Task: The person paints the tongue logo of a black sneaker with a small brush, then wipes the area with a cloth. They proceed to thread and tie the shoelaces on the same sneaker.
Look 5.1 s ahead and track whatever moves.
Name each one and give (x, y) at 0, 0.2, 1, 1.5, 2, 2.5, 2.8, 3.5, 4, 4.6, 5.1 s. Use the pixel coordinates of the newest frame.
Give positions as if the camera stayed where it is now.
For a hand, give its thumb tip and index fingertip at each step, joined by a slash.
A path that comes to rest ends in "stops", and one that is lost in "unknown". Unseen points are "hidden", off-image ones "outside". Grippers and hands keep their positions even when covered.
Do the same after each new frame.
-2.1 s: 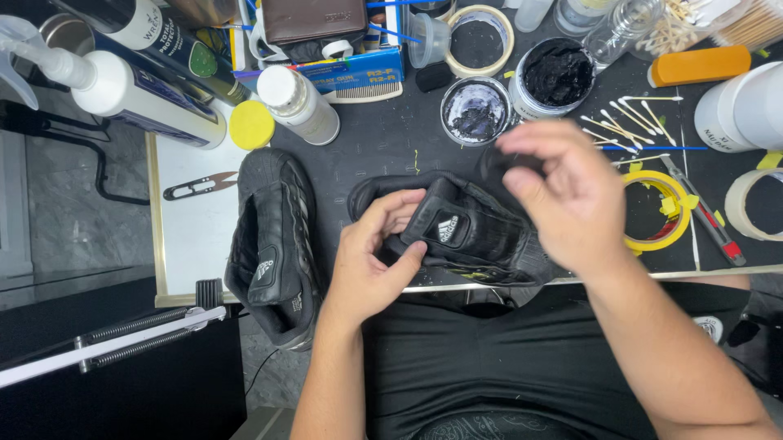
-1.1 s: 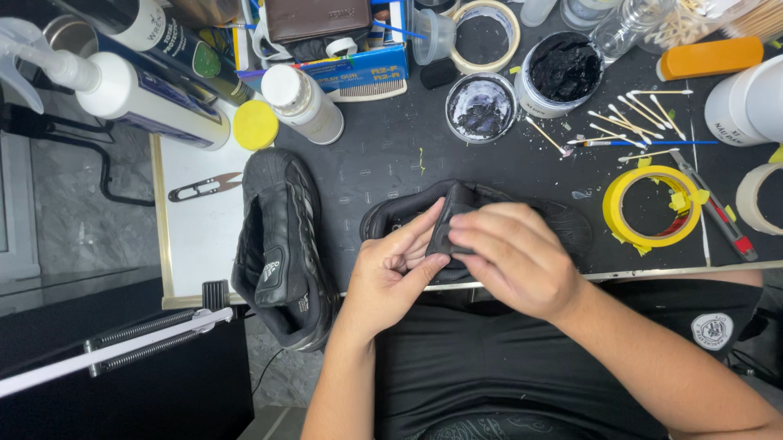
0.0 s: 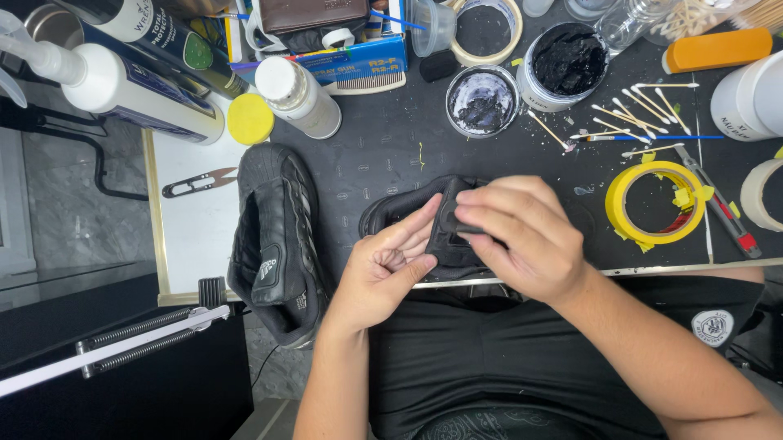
black sneaker with yellow-taped stripes: (450, 227) (448, 224) (450, 231) (467, 222) (477, 227) (511, 229) (515, 215) (511, 212) (516, 213) (516, 218) (531, 230)
small black sponge applicator: (471, 227) (458, 250) (472, 215) (467, 263) (525, 251) (557, 249) (549, 249) (537, 259) (525, 271) (573, 247) (611, 228)
left hand: (432, 262)/(433, 200) (432, 262)/(433, 201) (432, 259)/(417, 183) (432, 258)/(422, 186) (433, 249)/(430, 182) (461, 230)/(472, 199) (455, 240)/(434, 199) (456, 241)/(456, 215) (457, 240)/(453, 210) (463, 239)/(446, 198) (517, 277)/(496, 209)
right hand: (466, 234)/(463, 212) (464, 261)/(457, 233) (462, 224)/(469, 201) (473, 273)/(469, 243) (526, 256)/(542, 238) (555, 261)/(571, 240) (534, 254)/(553, 237) (524, 258)/(551, 249) (512, 273)/(539, 262) (521, 272)/(523, 266) (611, 234)/(618, 217)

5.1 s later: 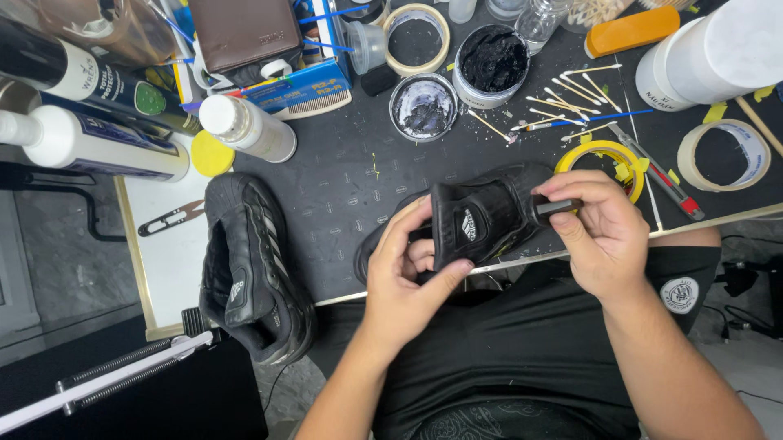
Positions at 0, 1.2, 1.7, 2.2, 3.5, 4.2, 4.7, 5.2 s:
black sneaker with yellow-taped stripes: (471, 220) (444, 234) (441, 233) (436, 245) (439, 228) (421, 212) (415, 236) (485, 209)
small black sponge applicator: (551, 208) hidden hidden (560, 201) (528, 162) stops
left hand: (465, 266)/(437, 205) (413, 190)/(432, 199) (411, 191)/(428, 200) (416, 206)/(432, 193) (319, 258)/(316, 222) (337, 235)/(306, 196) (284, 255)/(300, 184) (320, 251)/(330, 195)
right hand: (551, 213)/(555, 197) (469, 202)/(462, 197) (471, 202)/(460, 197) (553, 209)/(564, 191) (499, 289)/(525, 189) (550, 212)/(523, 168) (453, 316)/(475, 219) (592, 245)/(605, 227)

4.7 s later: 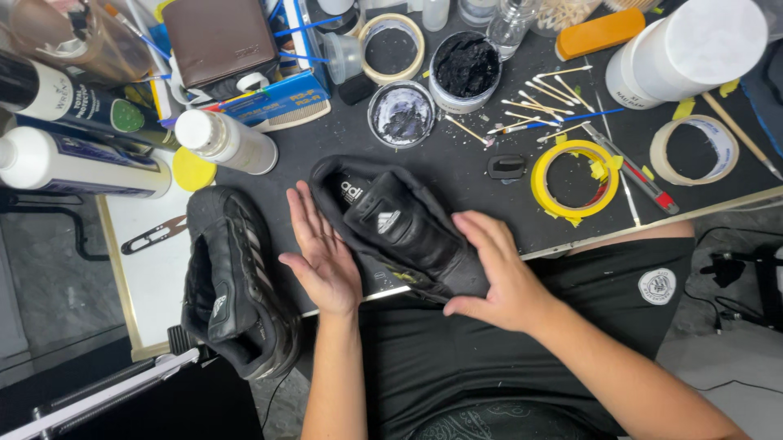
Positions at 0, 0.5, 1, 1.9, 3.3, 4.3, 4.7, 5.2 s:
black sneaker with yellow-taped stripes: (401, 230) (455, 198) stops
black shoelace: hidden outside outside (776, 163) (753, 116) (643, 183) (648, 197) (640, 222)
left hand: (276, 256)/(291, 189) (311, 252)/(321, 198) (403, 280)/(360, 246) (675, 279)/(658, 285) (337, 260)/(304, 241) (574, 185)/(575, 175) (585, 217)/(590, 197) (579, 235)/(584, 221)
right hand: (445, 312)/(462, 216) (576, 236)/(587, 218) outside outside outside (615, 217)/(628, 177) (590, 230)/(602, 205) (597, 246)/(605, 235)

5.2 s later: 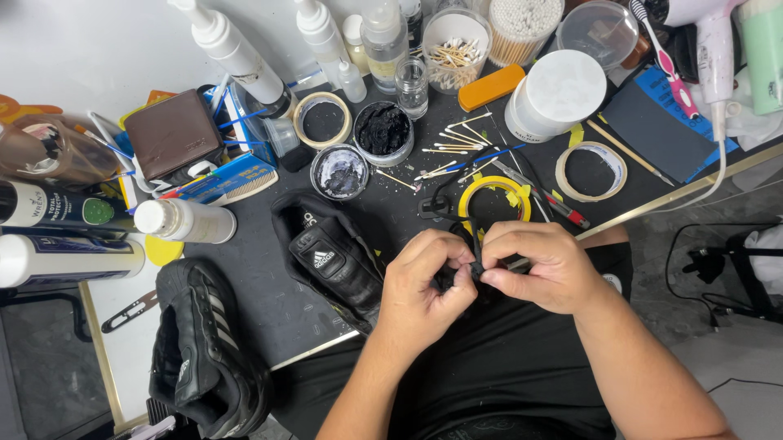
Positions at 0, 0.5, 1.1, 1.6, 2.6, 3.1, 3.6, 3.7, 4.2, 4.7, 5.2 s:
black shoelace: (476, 260) (482, 253) (455, 272) (460, 235) (434, 181) (496, 256) (493, 258) (493, 257) (427, 260) (422, 251) (433, 257)
left hand: (467, 271)/(464, 259) (463, 261)/(462, 253) (408, 257)/(423, 261) (419, 224)/(418, 211) (266, 280)/(240, 266) (365, 359)/(363, 321) (277, 360)/(285, 344) (257, 364)/(260, 352) (362, 334)/(377, 296) (391, 296)/(386, 277) (380, 302)/(376, 286)
right hand: (490, 276)/(494, 266) (493, 252)/(498, 225) (555, 182)/(562, 188) (529, 196)/(514, 198) (600, 165)/(596, 142) (629, 155)/(626, 149) (706, 123)/(710, 106) (697, 138)/(702, 118) (493, 265)/(490, 226) (420, 302)/(412, 278) (412, 294)/(408, 285)

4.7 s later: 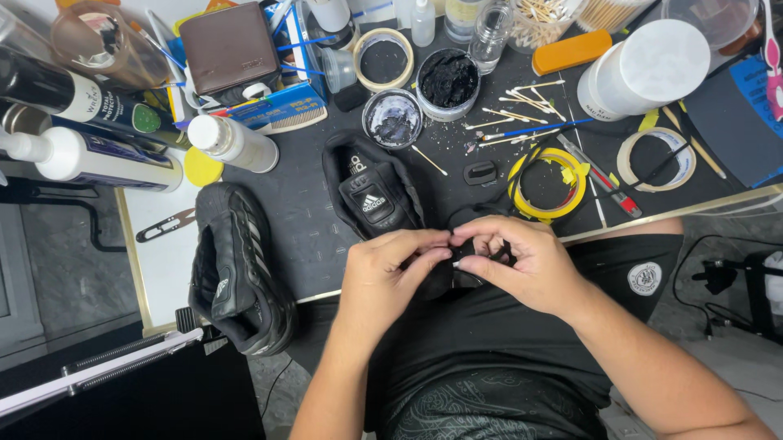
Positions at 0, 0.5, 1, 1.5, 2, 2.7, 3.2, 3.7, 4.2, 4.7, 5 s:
black shoelace: (483, 214) (485, 223) (483, 215) (481, 208) (483, 206) (405, 240) (434, 273) (451, 302) (448, 250) (411, 243) (408, 240)
left hand: (446, 253)/(445, 233) (426, 258)/(425, 240) (430, 254)/(427, 241) (425, 253)/(422, 245) (419, 261)/(418, 241) (276, 235)/(270, 231) (409, 247)/(432, 262) (293, 285)/(316, 282) (393, 301)/(391, 292) (393, 290)/(387, 282) (397, 283)/(389, 278)
right hand: (466, 265)/(463, 240) (455, 255)/(453, 245) (450, 255)/(450, 245) (439, 254)/(450, 244) (437, 268)/(420, 232) (454, 239)/(455, 211) (460, 345)/(456, 352) (475, 344)/(463, 346) (403, 302)/(402, 285) (411, 281)/(410, 272) (414, 276)/(408, 265)

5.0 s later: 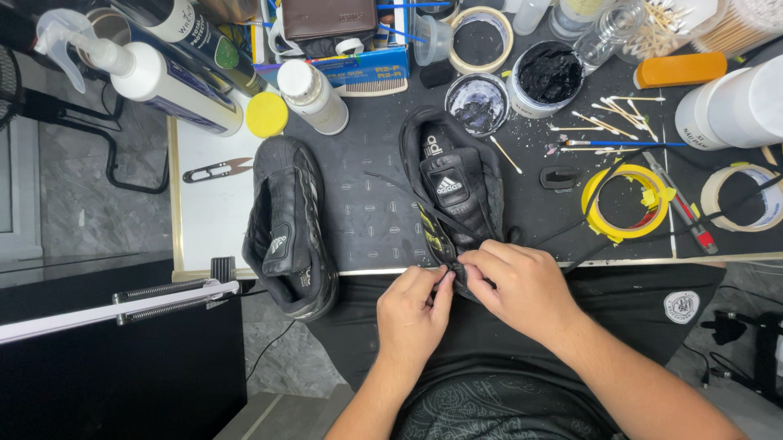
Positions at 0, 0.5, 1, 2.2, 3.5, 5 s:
black shoelace: (471, 235) (467, 235) (466, 235) (458, 226) (459, 240) (447, 230)
left hand: (451, 276)/(444, 270) (450, 272)/(445, 270) (455, 273)/(445, 281) (454, 275)/(458, 246) (460, 272)/(456, 253) (428, 224)/(429, 214)
right hand: (471, 272)/(468, 259) (463, 272)/(463, 263) (464, 269)/(459, 261) (469, 264)/(472, 251) (478, 271)/(470, 257) (471, 244)/(470, 235)

